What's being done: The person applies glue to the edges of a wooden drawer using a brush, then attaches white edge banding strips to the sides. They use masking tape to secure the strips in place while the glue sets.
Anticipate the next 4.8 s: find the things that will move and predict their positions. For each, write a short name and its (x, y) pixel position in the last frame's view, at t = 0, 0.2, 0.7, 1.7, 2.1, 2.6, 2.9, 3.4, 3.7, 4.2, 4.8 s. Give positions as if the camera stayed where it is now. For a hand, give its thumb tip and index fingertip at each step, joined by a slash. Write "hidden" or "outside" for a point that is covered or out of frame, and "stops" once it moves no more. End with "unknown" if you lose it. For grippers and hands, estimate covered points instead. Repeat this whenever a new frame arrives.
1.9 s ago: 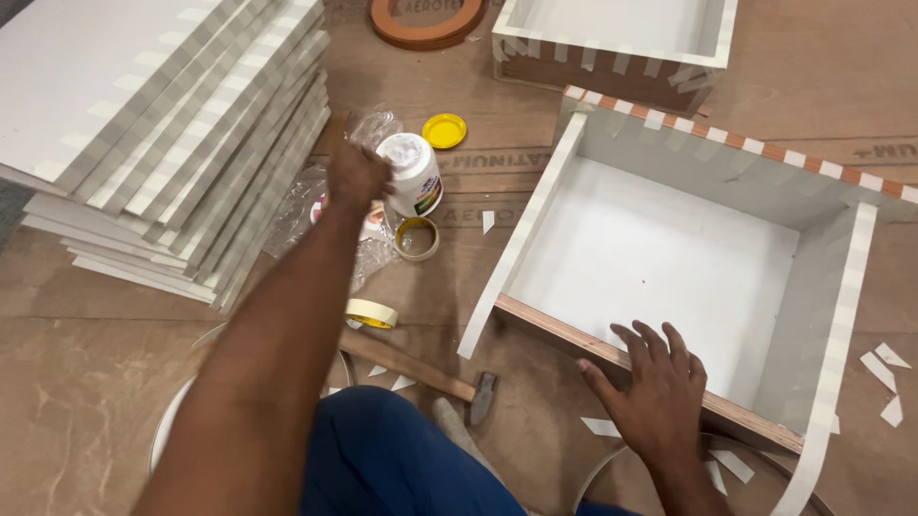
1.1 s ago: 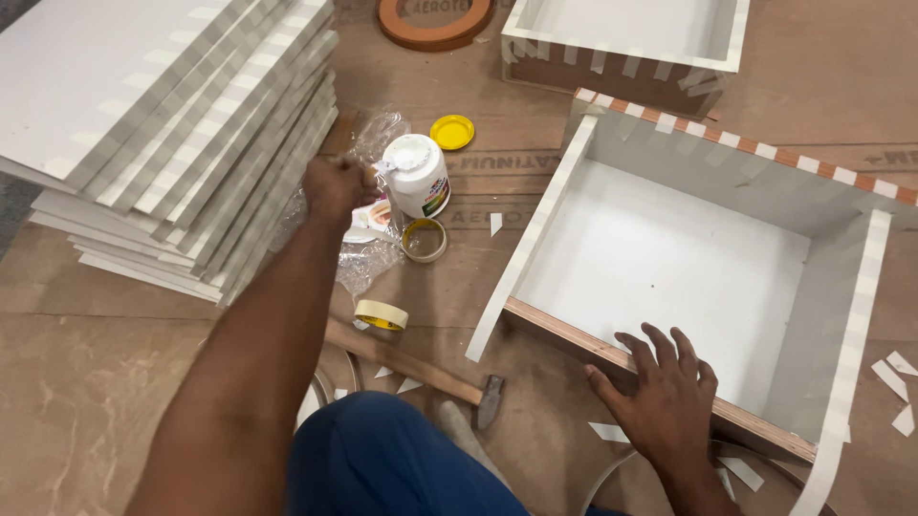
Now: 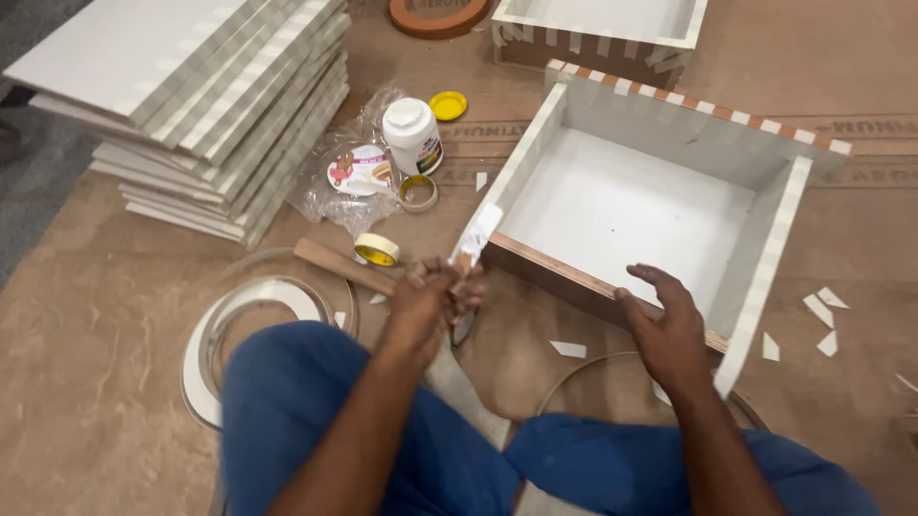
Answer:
glue spreader with wooden handle: (472, 244) (499, 262) (477, 248) (508, 275) (547, 288) (581, 316) (618, 340) (500, 274) (480, 250) (475, 253) (476, 257)
left hand: (457, 267)/(456, 263) (489, 286)/(481, 274) (462, 265)/(463, 263) (496, 293)/(497, 290) (546, 315)/(536, 305) (575, 352)/(571, 322) (583, 363)/(585, 341) (483, 296)/(483, 274) (476, 279)/(471, 255) (463, 281)/(463, 259) (464, 283)/(463, 260)
right hand: (621, 296)/(633, 272) (666, 304)/(664, 288) (684, 310)/(671, 307) (691, 311)/(676, 310) (702, 309)/(683, 308) stops

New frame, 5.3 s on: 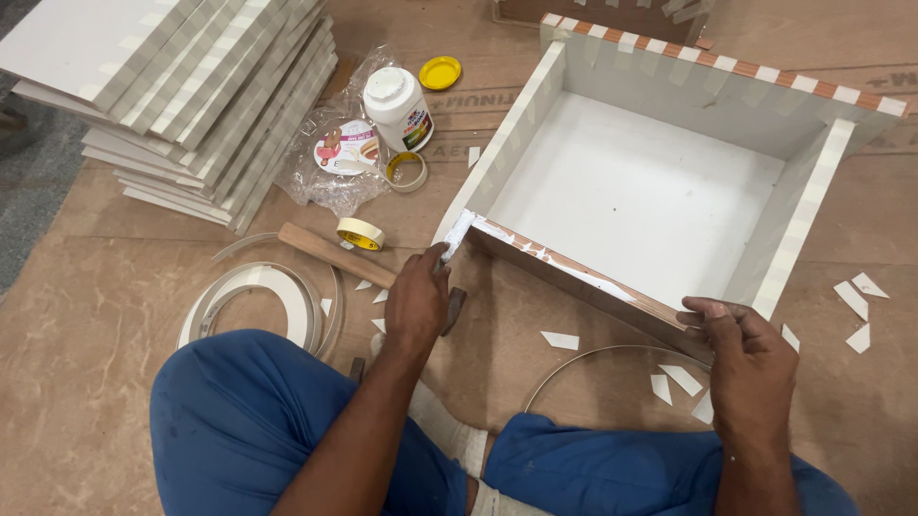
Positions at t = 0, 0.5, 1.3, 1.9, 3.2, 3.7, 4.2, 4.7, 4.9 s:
glue spreader with wooden handle: (453, 239) (464, 237) (511, 271) (497, 249) (525, 273) (614, 325) (629, 327) (584, 298) (629, 325)
left hand: (446, 268)/(443, 245) (456, 265)/(455, 242) (489, 292)/(485, 264) (499, 281)/(495, 256) (530, 306)/(523, 280) (596, 355)/(590, 322) (603, 351)/(602, 322) (590, 337)/(583, 308) (623, 357)/(616, 325)
right hand: (715, 305)/(693, 305) (712, 306)/(691, 305) (720, 304)/(697, 303) (726, 305)/(703, 304) (809, 314)/(789, 310) (803, 316)/(781, 311) (814, 317)/(792, 312) (732, 355)/(744, 351) (736, 358)/(747, 353)

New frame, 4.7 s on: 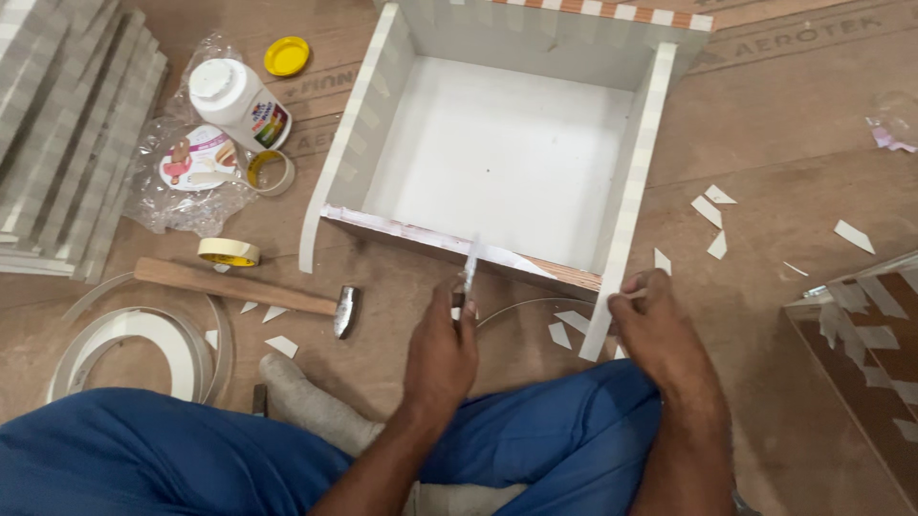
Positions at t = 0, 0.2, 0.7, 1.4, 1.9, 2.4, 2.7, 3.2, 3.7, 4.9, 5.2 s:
glue spreader with wooden handle: (469, 272) (516, 291) (564, 312) (495, 259) (543, 295) (526, 281) (236, 112) (228, 109) (567, 271) (589, 316) (596, 321)
left hand: (480, 311)/(472, 283) (514, 324)/(505, 293) (541, 347)/(537, 312) (488, 291)/(480, 263) (528, 333)/(523, 303) (489, 288)/(513, 279) (246, 135)/(241, 117) (231, 140)/(225, 122) (562, 324)/(555, 288) (579, 369)/(575, 326) (590, 378)/(586, 332)
right hand: (616, 298)/(629, 290) (620, 300)/(632, 292) (658, 287)/(667, 274) (653, 276)/(664, 265) (651, 267)/(662, 264) (662, 273)/(666, 268) (683, 274)/(690, 276) (677, 284)/(684, 292) (614, 321)/(648, 308) (646, 310)/(656, 293) (649, 311)/(655, 291)

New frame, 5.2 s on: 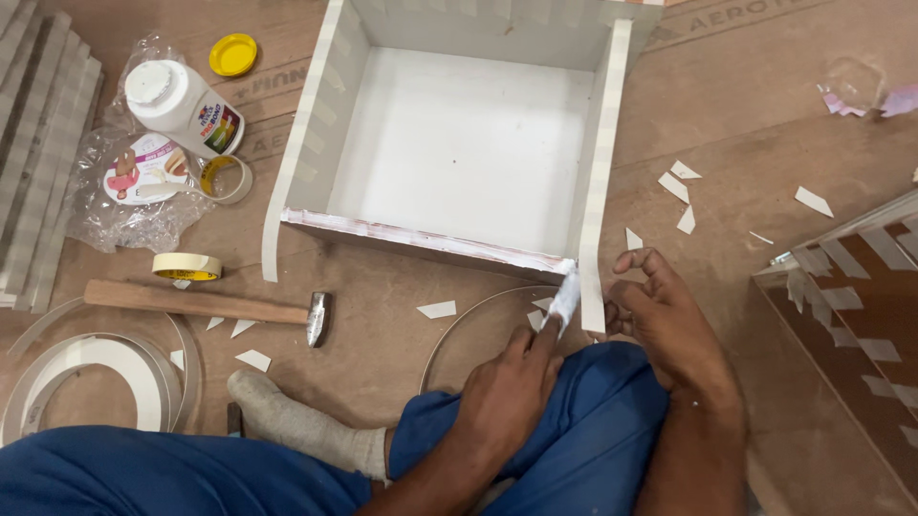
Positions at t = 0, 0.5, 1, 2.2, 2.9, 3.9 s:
glue spreader with wooden handle: (561, 304) (545, 287) (547, 305) (347, 255) (396, 265) (308, 249)
left hand: (559, 361)/(553, 316) (546, 349)/(544, 307) (544, 354)/(543, 312) (352, 282)/(366, 272) (384, 306)/(382, 281) (340, 285)/(341, 267)
right hand: (612, 289)/(616, 269) (615, 281)/(613, 268) (613, 280)/(612, 270) (610, 279)/(610, 277) (613, 282)/(614, 280) (614, 268)/(632, 282)

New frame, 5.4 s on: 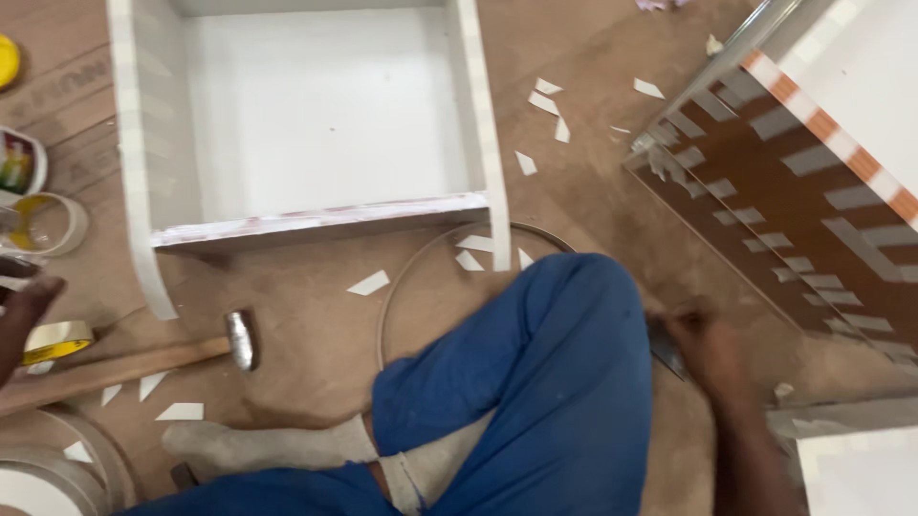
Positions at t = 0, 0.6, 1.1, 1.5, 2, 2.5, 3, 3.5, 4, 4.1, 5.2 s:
white edge banding strip: (524, 226) (457, 236) (406, 224) (355, 245) (367, 235) (344, 196) (337, 199) (331, 198) (317, 208) (316, 206) (189, 242)
right hand: (659, 306)/(673, 307) (535, 240)/(543, 233) (534, 222)/(539, 241) (524, 210)/(519, 203) (510, 200)/(511, 192) (527, 168)/(544, 150) (521, 168)/(534, 153) (524, 164)/(533, 151) (481, 198)/(477, 169) (482, 196)/(480, 171) (347, 220)/(309, 217)

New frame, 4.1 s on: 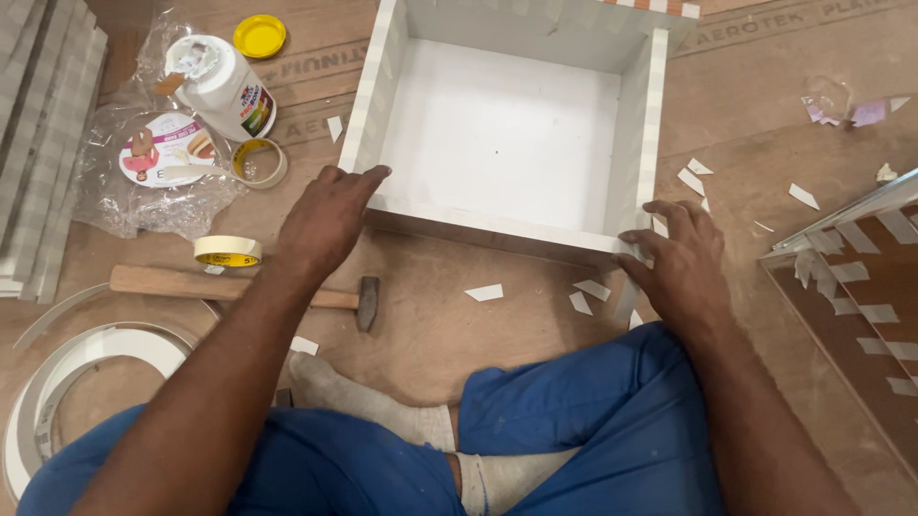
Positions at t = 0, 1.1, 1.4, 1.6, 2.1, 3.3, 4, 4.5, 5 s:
white edge banding strip: (498, 225) (450, 223) stops
cream masking tape roll with yellow core: (227, 251) (227, 251) (227, 251) (227, 251) (256, 247) (400, 277) (395, 264) (382, 255) (405, 262)
left hand: (355, 205)/(384, 167) (463, 377)/(471, 299) (503, 421)/(489, 333) (527, 358)/(481, 292) (248, 223)/(244, 181) (432, 299)/(439, 301) (404, 249)/(422, 269) (396, 242)/(414, 259) (406, 226)/(424, 252)
right hand: (621, 262)/(626, 239) (515, 245)/(467, 232) (541, 255)/(483, 242) (537, 262)/(475, 246) (521, 243)/(521, 254) (429, 244)/(433, 246) (396, 186)/(410, 197) (393, 181)/(407, 187) (406, 204)/(411, 214)

